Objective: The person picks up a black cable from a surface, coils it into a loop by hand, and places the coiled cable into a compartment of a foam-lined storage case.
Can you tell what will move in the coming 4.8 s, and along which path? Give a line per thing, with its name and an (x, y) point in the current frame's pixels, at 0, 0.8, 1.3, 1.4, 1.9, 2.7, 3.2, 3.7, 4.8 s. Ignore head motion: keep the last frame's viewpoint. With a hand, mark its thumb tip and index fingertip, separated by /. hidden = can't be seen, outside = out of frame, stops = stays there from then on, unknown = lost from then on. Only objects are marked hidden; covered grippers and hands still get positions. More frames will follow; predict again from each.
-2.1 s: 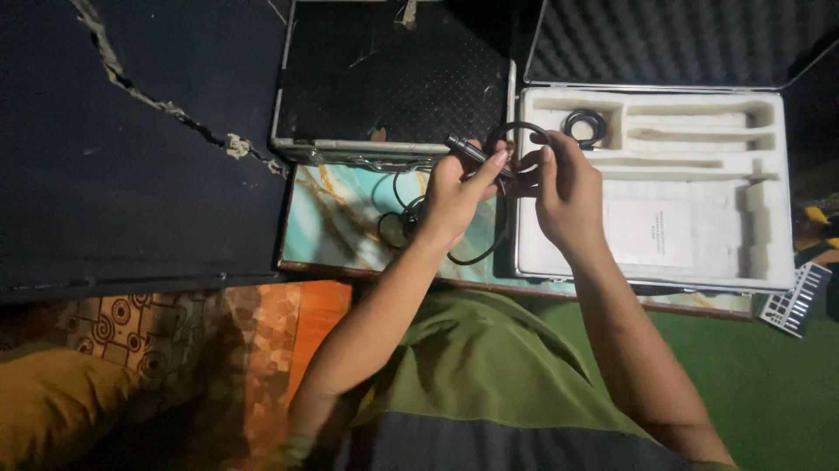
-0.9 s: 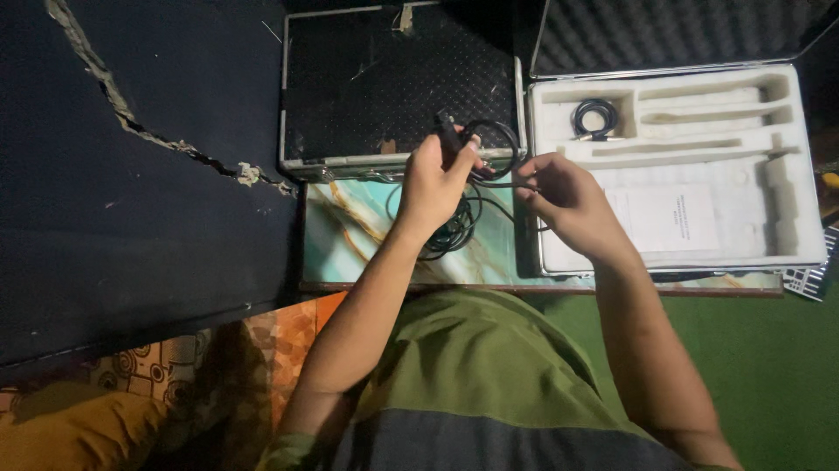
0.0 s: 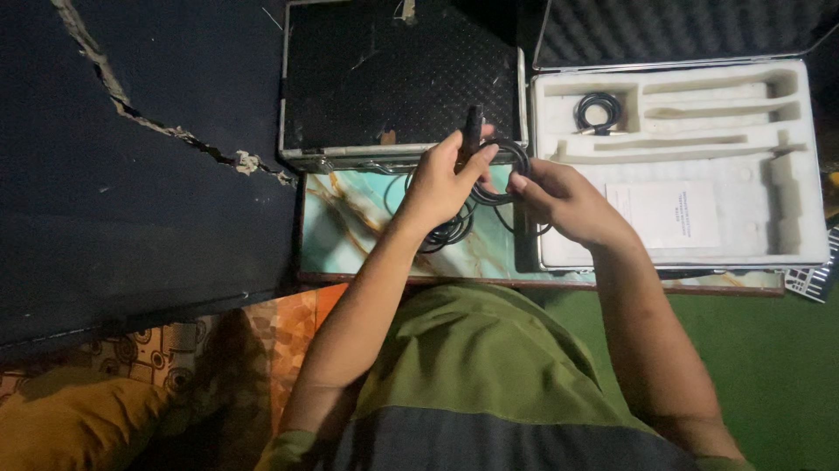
black microphone cable: (498, 170) (499, 173) (492, 173) (496, 173) (495, 167) (510, 150) (517, 143) (501, 129) (525, 131)
left hand: (496, 149)/(493, 132) (520, 184)/(507, 174) (493, 142)/(472, 171) (496, 136)/(471, 167) (489, 127)/(477, 161) (491, 128)/(506, 126) (488, 119)/(509, 125) (467, 102)/(505, 125) (489, 109)/(504, 138)
right hand: (514, 179)/(509, 195) (508, 164)/(505, 185) (533, 187)/(503, 144) (524, 169)/(503, 136) (500, 181)/(504, 152) (537, 140)/(533, 141) (546, 132)/(539, 126) (496, 196)/(509, 136) (530, 148)/(512, 159)

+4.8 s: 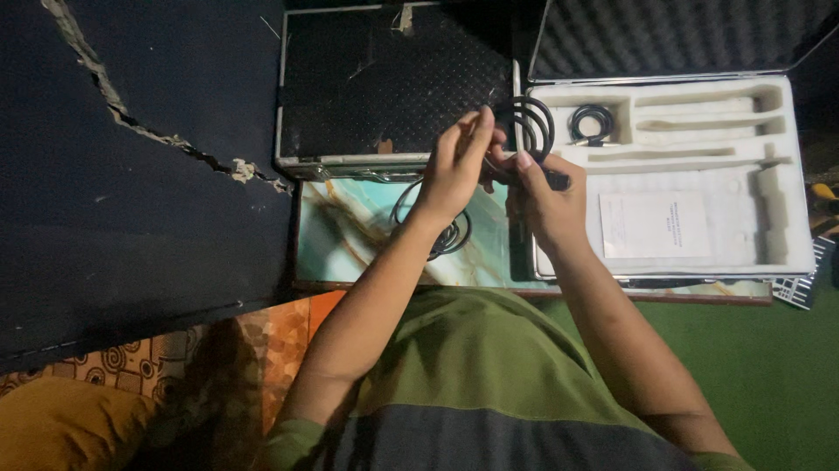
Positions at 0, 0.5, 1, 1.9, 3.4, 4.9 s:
black microphone cable: (518, 139) (516, 142) (527, 145) (522, 157) (487, 190) (486, 163)
left hand: (483, 116)/(498, 145) (475, 134)/(497, 153) (501, 177)/(496, 196) (450, 166)/(467, 167) (480, 146)/(475, 169) (444, 132)/(467, 151)
right hand: (523, 155)/(506, 165) (522, 162)/(514, 158) (537, 160)/(527, 170) (538, 170)/(533, 186) (475, 204)/(491, 163) (479, 184)/(482, 154)

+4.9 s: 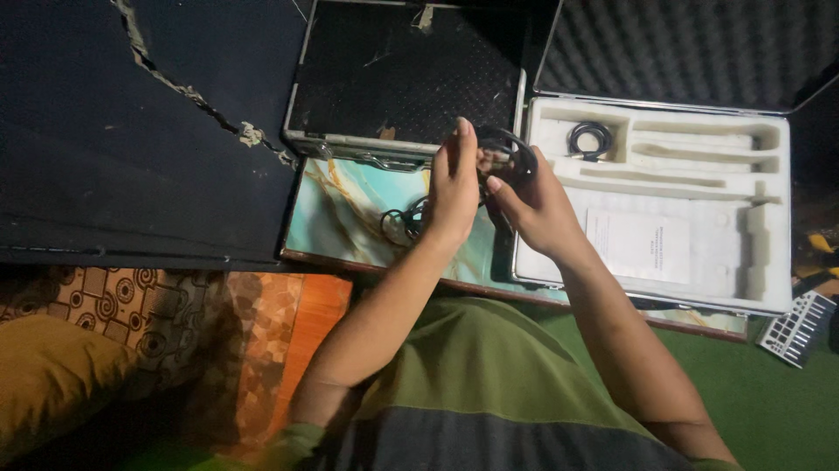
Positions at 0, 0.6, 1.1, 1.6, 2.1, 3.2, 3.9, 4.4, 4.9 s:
black microphone cable: (501, 162) (510, 159) (500, 154) (504, 165) (503, 176) (525, 179) (532, 174) (515, 195) (504, 218)
left hand: (463, 126)/(483, 149) (491, 147)/(501, 138) (479, 139)/(463, 130) (486, 151)/(491, 161) (491, 144)/(493, 140) (496, 168)/(497, 182) (467, 178)/(482, 168) (465, 174)/(472, 170) (481, 186)/(480, 177)
right hand: (492, 182)/(498, 153) (506, 175)/(511, 150) (480, 225)/(499, 161) (512, 203)/(507, 184) (512, 200)/(516, 194) (534, 162)/(534, 177) (548, 154)/(547, 174) (520, 173)/(532, 196) (497, 204)/(514, 213)

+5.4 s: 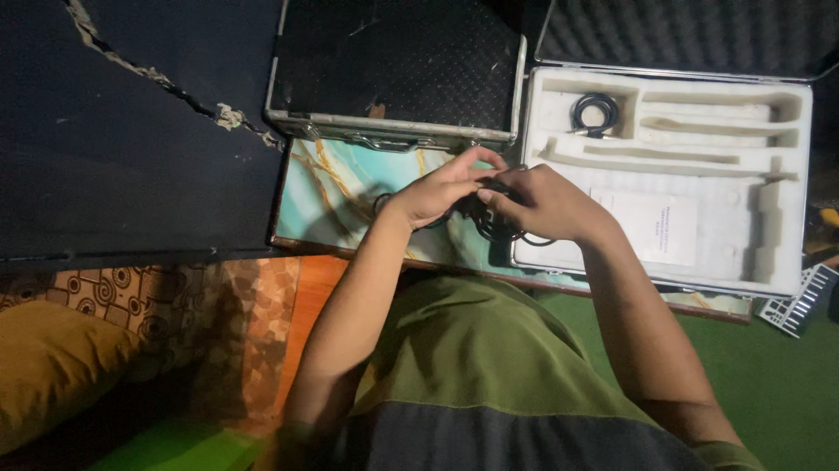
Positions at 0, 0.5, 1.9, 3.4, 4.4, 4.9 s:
black microphone cable: (496, 209) (499, 204) (508, 174) (510, 160) (503, 128) (480, 121)
left hand: (488, 185)/(500, 164) (478, 163)/(505, 173) (492, 178)/(497, 164) (508, 125)/(499, 154) (494, 127)/(491, 121) (463, 124)/(469, 136)
right hand: (485, 199)/(493, 201) (500, 176)/(509, 197) (516, 148)/(523, 166) (501, 167)/(513, 129) (519, 129)/(522, 123) (483, 235)/(480, 210)

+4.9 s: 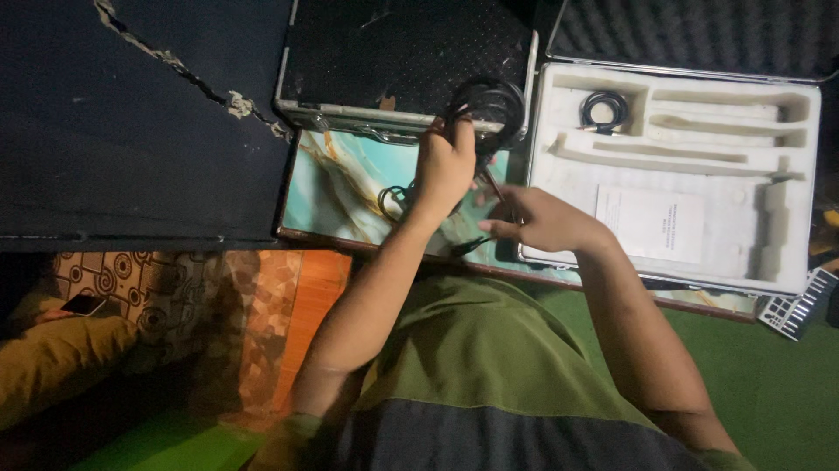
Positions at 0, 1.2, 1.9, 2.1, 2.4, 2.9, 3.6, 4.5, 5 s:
black microphone cable: (485, 115) (477, 180) (489, 150) (488, 144) (490, 152) (517, 142) (517, 146) (474, 105) (484, 133)
left hand: (468, 118)/(474, 131) (477, 155)/(477, 155) (482, 136)/(481, 152) (467, 130)/(481, 149) (470, 127)/(475, 158) (489, 141)/(513, 140) (492, 144)/(512, 153) (442, 105)/(471, 119) (489, 133)/(487, 150)
right hand: (486, 230)/(483, 204) (506, 179)/(512, 166) (509, 157)/(507, 108) (532, 141)/(499, 117) (531, 158)/(512, 119) (534, 148)/(545, 119) (537, 146)/(539, 118) (478, 205)/(483, 163) (496, 200)/(486, 186)

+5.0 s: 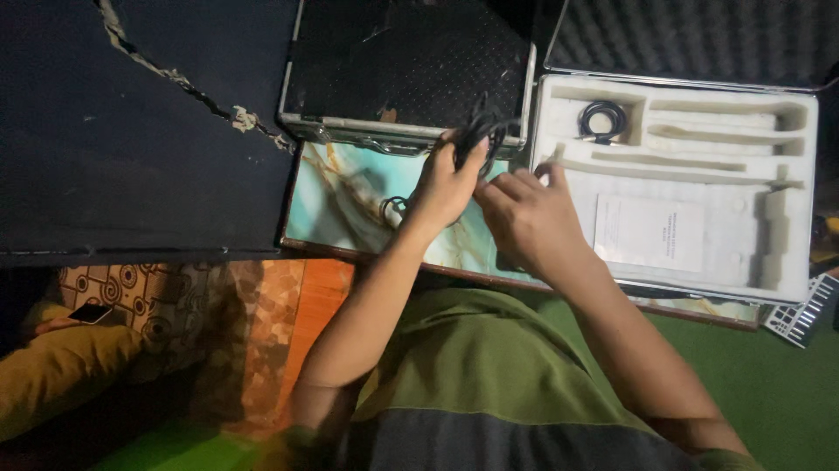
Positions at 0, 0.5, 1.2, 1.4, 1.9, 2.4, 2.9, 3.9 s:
black microphone cable: (480, 141) (486, 187) (529, 168) (590, 154) (697, 118) (660, 93) (640, 102) (700, 69)
left hand: (485, 141)/(484, 157) (473, 139)/(491, 145) (514, 106)/(524, 143) (571, 135)/(572, 144) (673, 104)/(676, 106) (638, 89)/(631, 86) (631, 93)/(624, 86) (691, 110)/(689, 62)
right hand: (492, 208)/(482, 193) (481, 194)/(482, 157) (554, 141)/(555, 131) (622, 134)/(622, 124) (742, 128)/(768, 78) (692, 100)/(704, 64) (656, 107)/(662, 85) (715, 106)/(741, 59)

